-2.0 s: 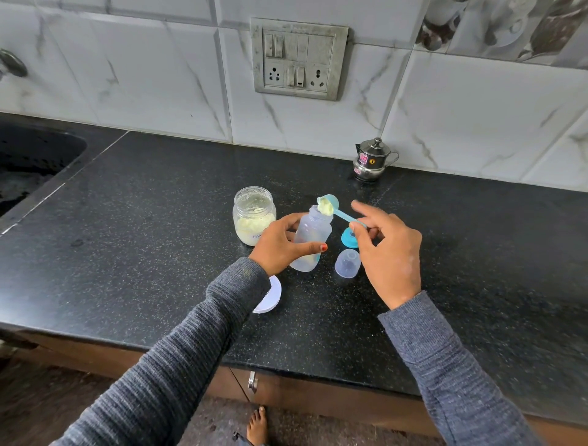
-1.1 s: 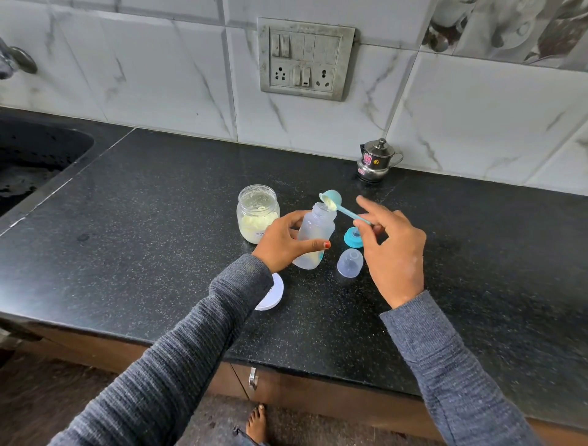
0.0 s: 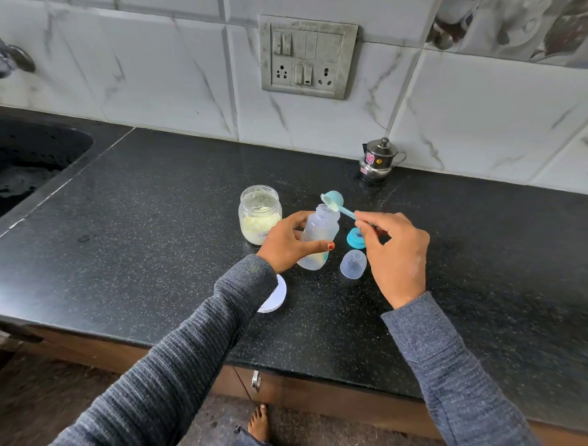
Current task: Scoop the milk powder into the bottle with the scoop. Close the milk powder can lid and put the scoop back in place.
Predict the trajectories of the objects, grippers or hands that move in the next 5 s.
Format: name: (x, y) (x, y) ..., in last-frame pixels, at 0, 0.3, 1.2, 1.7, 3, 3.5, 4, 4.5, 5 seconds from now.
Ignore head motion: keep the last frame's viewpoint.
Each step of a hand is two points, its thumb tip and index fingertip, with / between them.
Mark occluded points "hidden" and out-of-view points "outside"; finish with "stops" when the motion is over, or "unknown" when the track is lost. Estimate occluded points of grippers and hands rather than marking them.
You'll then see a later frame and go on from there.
light blue scoop: (342, 208) (346, 205) (334, 211) (262, 173) (256, 229) (264, 265) (271, 279) stops
clear milk powder jar: (260, 215) (260, 215) (260, 215) (260, 215) (237, 231) (232, 246) (227, 250) (226, 256) (231, 269)
round lavender jar lid: (272, 293) (272, 293) (272, 293) (272, 293) (272, 293) (272, 293) (265, 290) (265, 247) (222, 243)
left hand: (332, 244)/(321, 215) (331, 243)/(319, 215) (322, 256)/(303, 213) (271, 229)/(225, 192) (253, 246)/(226, 208) (248, 262)/(219, 221) (245, 268)/(215, 227) (244, 275)/(215, 232) (247, 280)/(219, 236)
right hand: (361, 221)/(361, 200) (364, 218)/(365, 203) (354, 228)/(351, 221) (297, 189)/(294, 182) (291, 238)/(294, 240) (287, 264)/(287, 264) (251, 312)/(269, 266) (256, 271)/(267, 213) (217, 261)/(205, 222)

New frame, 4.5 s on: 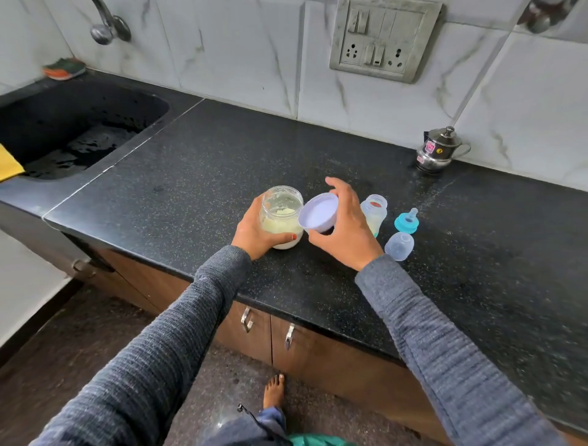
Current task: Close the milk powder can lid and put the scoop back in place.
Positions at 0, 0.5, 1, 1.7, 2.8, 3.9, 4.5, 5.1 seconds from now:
light blue scoop: (336, 225) (336, 225) (336, 225) (336, 225) (339, 224) (349, 109) (379, 84) (377, 96)
clear milk powder jar: (281, 217) (284, 229) (285, 227) (286, 228) (287, 225) (311, 159) (353, 131) (361, 131)
round lavender jar lid: (319, 212) (279, 205) (280, 204) (281, 205) (286, 204) (313, 134) (358, 108) (366, 110)
left hand: (295, 237)/(274, 195) (298, 241)/(277, 199) (297, 242)/(278, 207) (299, 243)/(282, 202) (300, 239)/(270, 199) (325, 170)/(297, 137) (365, 138)/(342, 112) (374, 134)/(353, 115)
right hand: (309, 232)/(327, 179) (275, 218)/(267, 183) (259, 204)/(289, 183) (275, 220)/(263, 193) (335, 236)/(343, 229) (358, 140)/(355, 139) (381, 111)/(383, 108) (381, 116)/(381, 115)

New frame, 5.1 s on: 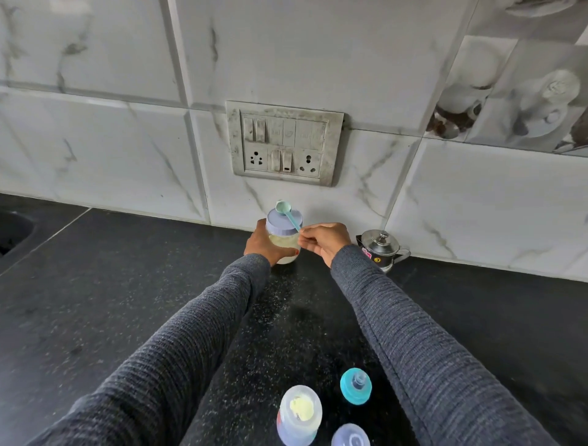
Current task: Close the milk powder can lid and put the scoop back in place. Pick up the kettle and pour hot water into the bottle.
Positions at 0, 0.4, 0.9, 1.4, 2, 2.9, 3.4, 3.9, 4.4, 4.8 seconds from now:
translucent baby bottle: (300, 418) (300, 418) (300, 418) (300, 418) (300, 418) (300, 418) (300, 418) (300, 418) (297, 406) (278, 445)
small steel kettle: (379, 252) (379, 252) (379, 252) (379, 252) (379, 252) (380, 248) (388, 318) outside outside outside
left hand: (298, 249)/(271, 223) (297, 247)/(272, 222) (296, 246)/(270, 221) (303, 269)/(285, 260) (370, 266)/(348, 235) (381, 258)/(360, 231) (383, 340)/(363, 284) outside/(286, 376) (313, 434)/(284, 385) outside/(283, 407)
right hand: (301, 233)/(300, 233) (300, 229)/(302, 229) (300, 230)/(302, 230) (318, 243)/(316, 241) (406, 246)/(408, 242) (408, 233)/(407, 244) (436, 307)/(430, 321) (444, 445)/outside outside outside

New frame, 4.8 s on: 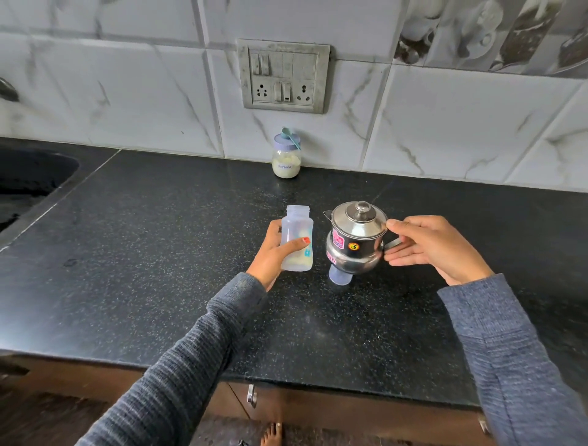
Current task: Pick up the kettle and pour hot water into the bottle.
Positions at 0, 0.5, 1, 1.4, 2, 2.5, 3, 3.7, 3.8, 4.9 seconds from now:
translucent baby bottle: (297, 239) (292, 239) (289, 240) (283, 236) (283, 245) (284, 242) (284, 246) stops
small steel kettle: (356, 238) (347, 235) (345, 216) (336, 202) (330, 207) (337, 208) (336, 207) (339, 210) (339, 210) (337, 200)
left hand: (308, 241)/(299, 224) (292, 230)/(293, 226) (300, 240)/(287, 223) (295, 238)/(282, 215) (294, 248)/(285, 225) (295, 248)/(286, 221) (298, 251)/(287, 223) (296, 257)/(290, 229) (297, 257)/(291, 229) (298, 249)/(291, 226)
right hand: (386, 222)/(395, 244) (376, 213)/(390, 237) (364, 183)/(377, 205) (334, 160)/(364, 177) (328, 172)/(353, 181) (336, 172)/(357, 179) (325, 166)/(348, 181) (312, 162)/(345, 177) (310, 161)/(345, 177) (299, 145)/(334, 162)

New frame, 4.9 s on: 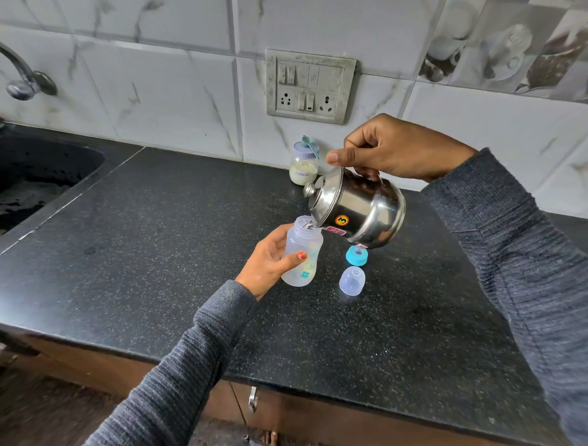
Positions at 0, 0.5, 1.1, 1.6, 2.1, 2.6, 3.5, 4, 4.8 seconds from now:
translucent baby bottle: (301, 252) (299, 251) (301, 247) (303, 246) (303, 245) (305, 244) (309, 239) (309, 236) (305, 234)
small steel kettle: (357, 209) (357, 207) (356, 201) (358, 197) (360, 197) (362, 196) (364, 191) (368, 186) (366, 185)
left hand: (313, 255)/(307, 232) (311, 253)/(306, 232) (310, 250)/(310, 229) (309, 249)/(312, 227) (311, 249)/(311, 227) (313, 249)/(312, 226) (316, 245)/(315, 220) (315, 242)/(315, 216) (312, 242)/(310, 215)
right hand: (324, 153)/(357, 171) (322, 150)/(354, 170) (320, 146)/(353, 165) (325, 142)/(353, 160) (324, 139)/(354, 159) (322, 137)/(355, 157) (324, 129)/(356, 149) (328, 123)/(360, 143) (327, 122)/(361, 143)

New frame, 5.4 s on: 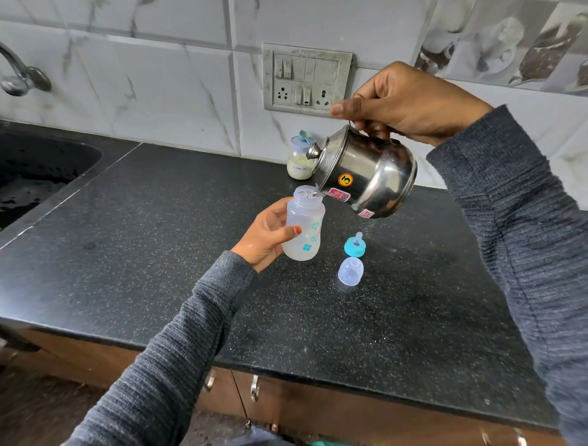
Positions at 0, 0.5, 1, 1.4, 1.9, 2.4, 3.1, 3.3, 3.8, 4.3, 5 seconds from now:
small steel kettle: (365, 173) (363, 169) (364, 165) (361, 165) (365, 165) (363, 164) (364, 157) (363, 158) (362, 155) (361, 151) (362, 156)
right hand: (324, 109)/(351, 133) (321, 105)/(348, 130) (321, 100)/(347, 125) (317, 101)/(343, 126) (319, 103)/(345, 128) (314, 107)/(343, 127) (310, 100)/(340, 119) (309, 100)/(339, 117) (306, 100)/(337, 116) (302, 96)/(334, 113) (304, 106)/(335, 116)

